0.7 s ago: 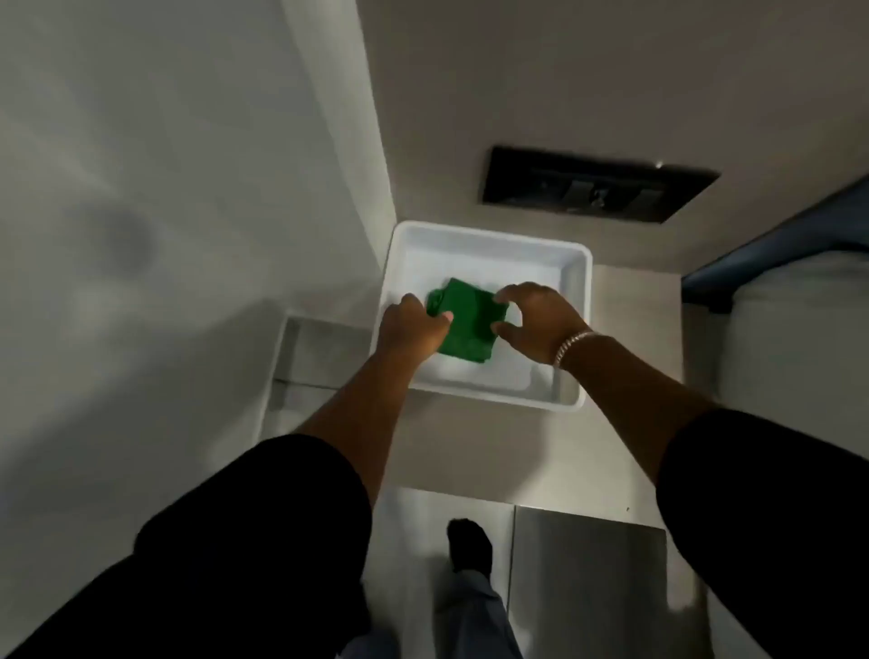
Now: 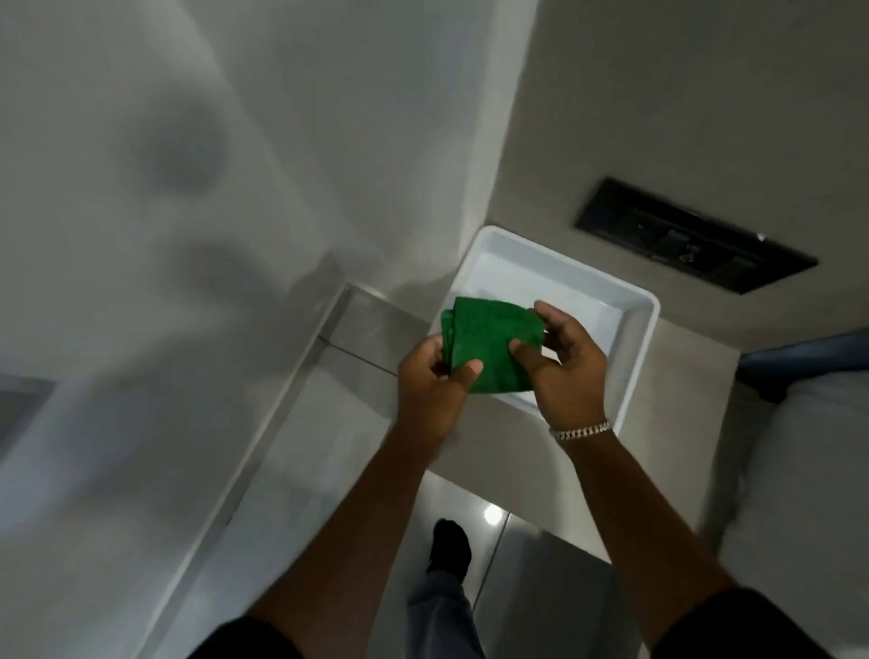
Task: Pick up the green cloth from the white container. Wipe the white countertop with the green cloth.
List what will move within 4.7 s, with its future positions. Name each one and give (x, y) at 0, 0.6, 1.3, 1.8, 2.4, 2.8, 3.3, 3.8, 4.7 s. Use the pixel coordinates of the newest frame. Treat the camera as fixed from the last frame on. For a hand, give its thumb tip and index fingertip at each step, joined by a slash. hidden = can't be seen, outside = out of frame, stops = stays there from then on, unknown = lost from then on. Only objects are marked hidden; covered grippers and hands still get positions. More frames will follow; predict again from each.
green cloth: (492, 345) (251, 553) (271, 516) (261, 492) (260, 484) (267, 475) (248, 504) (232, 532) (272, 459)
left hand: (477, 368)/(471, 351) (248, 583)/(232, 565) (264, 566)/(227, 563) (253, 559)/(215, 558) (253, 567)/(218, 563) (237, 592)/(200, 590) stops
right hand: (516, 346)/(536, 308) (272, 551)/(261, 507) (272, 511)/(266, 492) (256, 510)/(256, 485) (253, 502)/(258, 479) (262, 490)/(265, 469) (250, 518)/(248, 499) (236, 544)/(228, 528) (271, 473)/(273, 453)

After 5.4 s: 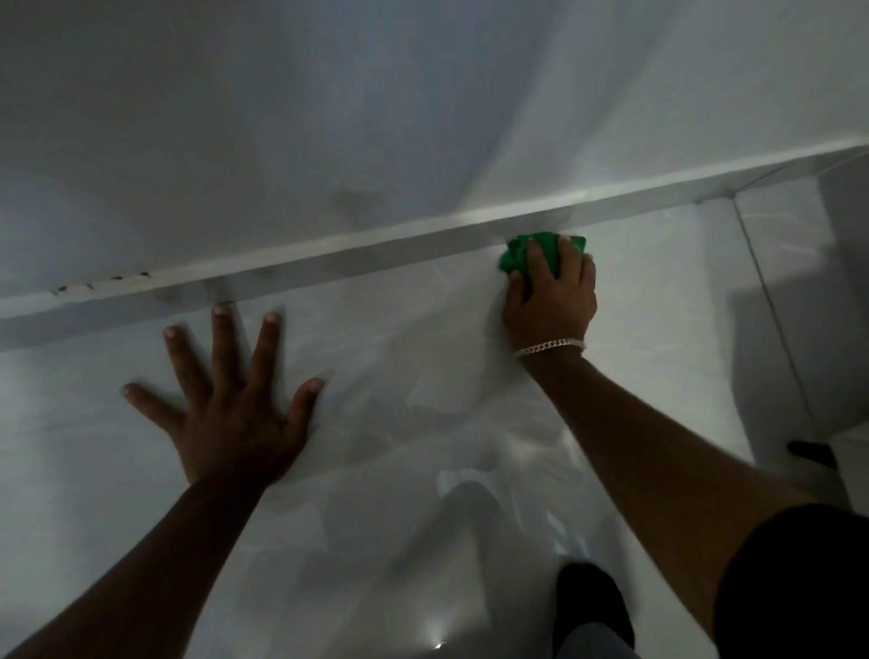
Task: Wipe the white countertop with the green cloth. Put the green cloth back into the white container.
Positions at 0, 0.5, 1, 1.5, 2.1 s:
green cloth: (542, 254) (372, 299) (372, 317) (558, 348) hidden
left hand: (315, 383)/(270, 316) (317, 380)/(265, 314) (316, 381)/(265, 314) (516, 287)/(508, 344) unknown
right hand: (515, 276)/(532, 252) (356, 339)/(360, 289) (367, 375)/(331, 319) (563, 368)/(554, 299) unknown

